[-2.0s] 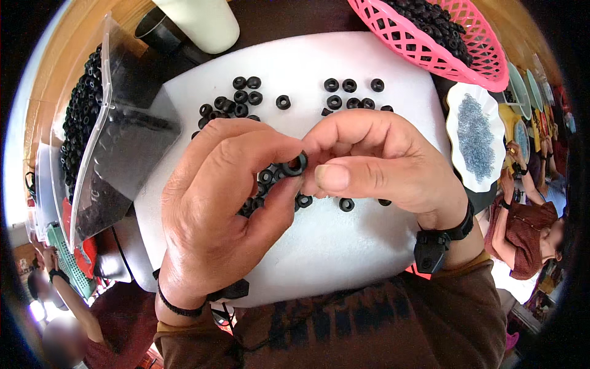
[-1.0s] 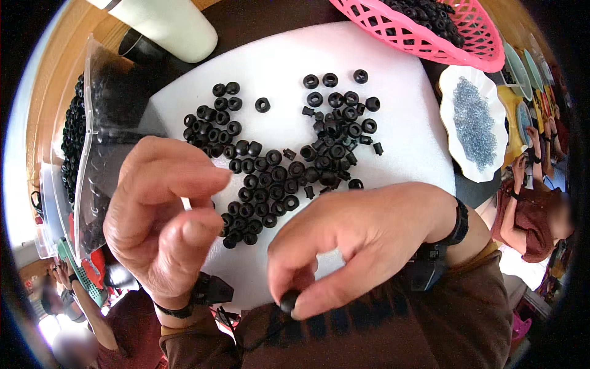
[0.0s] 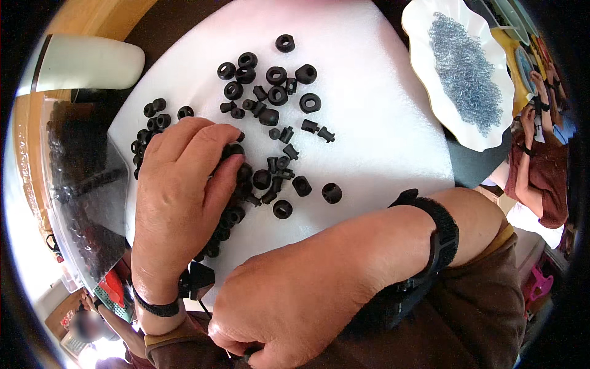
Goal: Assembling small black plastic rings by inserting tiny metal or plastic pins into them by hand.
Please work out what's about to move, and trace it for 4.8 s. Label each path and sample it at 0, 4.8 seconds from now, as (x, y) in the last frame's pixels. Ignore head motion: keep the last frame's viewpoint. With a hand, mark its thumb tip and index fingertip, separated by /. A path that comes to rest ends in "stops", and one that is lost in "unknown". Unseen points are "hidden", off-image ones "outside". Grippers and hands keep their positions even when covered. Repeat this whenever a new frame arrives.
left hand: (230, 162)/(232, 139) (459, 8)/(471, 28)

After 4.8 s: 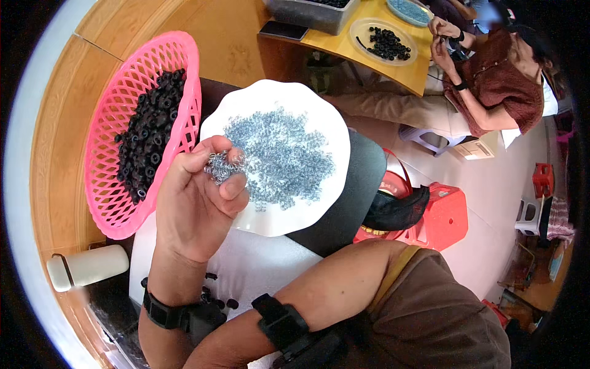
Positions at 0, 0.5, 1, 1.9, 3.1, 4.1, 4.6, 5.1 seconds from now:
black plastic ring: hidden hidden hidden (161, 316) (212, 357) (153, 317) (157, 317) (158, 324)
bunch of small metal springs: (224, 166) (235, 195) (175, 328) (157, 331) (187, 292) stops
left hand: (201, 147)/(225, 142) (218, 174)/(229, 166) (151, 320)/(154, 312) (139, 331)/(138, 324) (148, 308)/(152, 297) (170, 290)/(165, 291) (150, 327)/(148, 322) (152, 327)/(153, 319)

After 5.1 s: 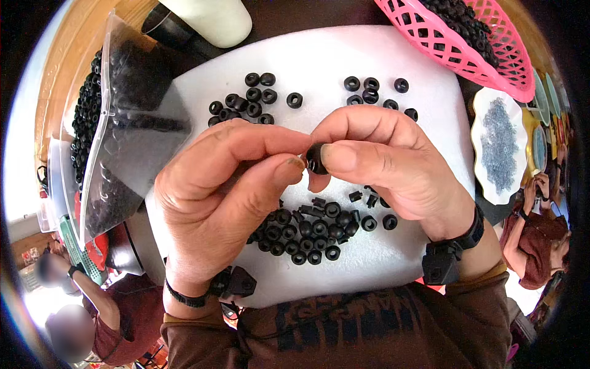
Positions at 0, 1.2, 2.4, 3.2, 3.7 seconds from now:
black plastic ring: (317, 159) (340, 127) (344, 140) (326, 159) (321, 168)
small metal spring: (302, 161) hidden (340, 139) (320, 160) (311, 170)
left hand: (294, 156)/(290, 140) (283, 147)/(298, 101) (314, 209)/(318, 203) (268, 175)/(262, 134) (282, 175)/(277, 138)
right hand: (340, 147)/(306, 153) (378, 109)/(311, 111) (377, 121)/(318, 141) (359, 149)/(307, 145) (347, 169)/(306, 150)

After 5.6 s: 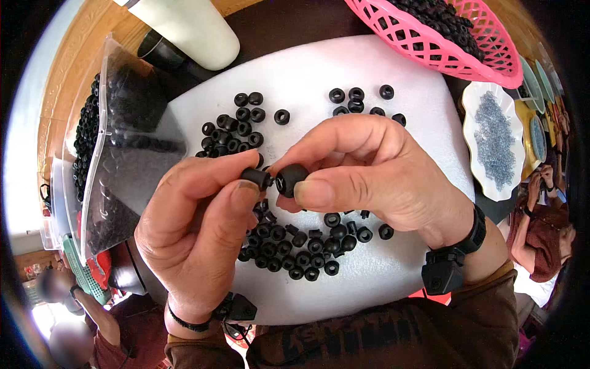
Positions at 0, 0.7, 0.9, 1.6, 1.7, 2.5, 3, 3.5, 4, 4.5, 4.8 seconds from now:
black plastic ring: (291, 181) (291, 180) (289, 177) (290, 175) (290, 175) (287, 182) (279, 192) (292, 198) (295, 200) (299, 205) (301, 205)
black plastic pin: (257, 178) (263, 179) (266, 176) (270, 169) (270, 168) (269, 174) (268, 177) (282, 187) (284, 189) (289, 193) (290, 192)
left hand: (250, 188)/(243, 157) (254, 190)/(246, 161) (255, 186)/(248, 162) (256, 180)/(256, 156) (260, 179)/(258, 157) (269, 193)/(259, 154) (261, 197)/(257, 156) (274, 203)/(270, 163) (279, 206)/(276, 160) (276, 211)/(278, 168) (282, 206)/(279, 167)
right hand: (312, 192)/(284, 163) (308, 195)/(280, 165) (298, 201)/(278, 168) (297, 198)/(281, 170) (294, 202)/(280, 171) (303, 195)/(277, 169) (310, 179)/(280, 168) (308, 174)/(280, 169) (311, 172)/(280, 166) (308, 178)/(286, 178) (318, 175)/(289, 176)

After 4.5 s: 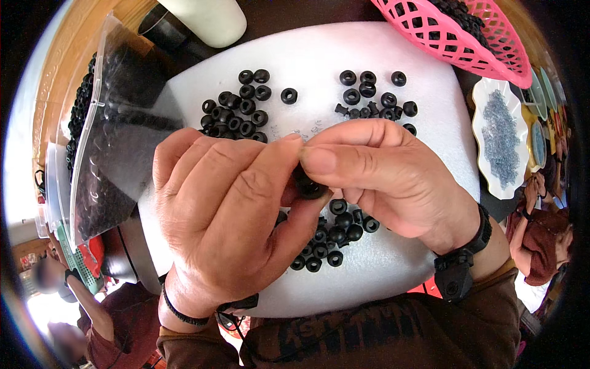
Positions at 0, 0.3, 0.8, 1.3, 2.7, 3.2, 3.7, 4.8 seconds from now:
black plastic ring: (312, 186) (313, 186) (315, 190) (297, 184) (298, 191) (299, 186) (294, 191) (305, 185)
black plastic pin: (301, 173) (301, 171) (303, 173) (288, 165) (288, 173) (290, 167) (292, 173) hidden
left hand: (282, 193)/(289, 143) (289, 188)/(291, 143) (300, 195)/(294, 142) (294, 188)/(275, 142) (266, 194)/(272, 169) (290, 198)/(277, 150) (300, 201)/(280, 158) (299, 183)/(284, 151)
right hand: (326, 154)/(299, 154) (337, 151)/(303, 152) (339, 148)/(305, 149) (330, 160)/(288, 186) (308, 198)/(282, 197) (313, 169)/(276, 170) (320, 175)/(275, 170) (320, 158)/(269, 170)

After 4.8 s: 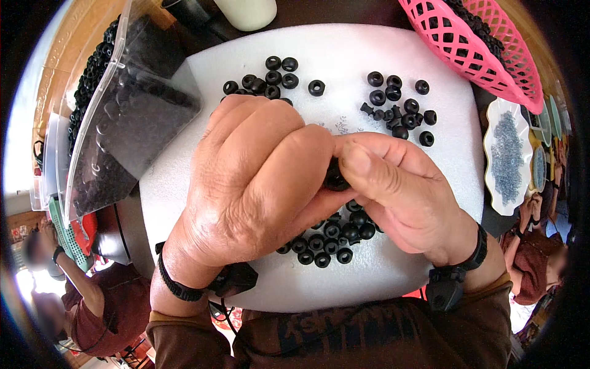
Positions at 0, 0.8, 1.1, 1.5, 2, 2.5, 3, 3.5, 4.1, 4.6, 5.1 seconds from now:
black plastic ring: (336, 177) (338, 175) (339, 179) (337, 180) (329, 174) (326, 183) (330, 165) (328, 173) (338, 171) (333, 158) (329, 161)
black plastic pin: hidden (332, 158) (329, 160) (330, 162) (328, 152) (327, 150) (326, 147) hidden hidden hidden hidden
left hand: (323, 175)/(322, 140) (333, 175)/(327, 128) (330, 174)/(331, 129) (330, 182)/(330, 123) (328, 178)/(314, 128) (335, 176)/(317, 143) (322, 163)/(313, 130) (323, 164)/(312, 128) (321, 162)/(322, 126) (323, 170)/(323, 122) (342, 192)/(319, 129)
right hand: (361, 151)/(301, 158) (360, 151)/(318, 139) (360, 151)/(322, 141) (367, 148)/(327, 140) (367, 170)/(307, 168) (346, 179)/(294, 175) (363, 161)/(307, 154) (350, 174)/(305, 157) (354, 176)/(308, 157) (369, 138)/(317, 166) (366, 135)/(298, 164)

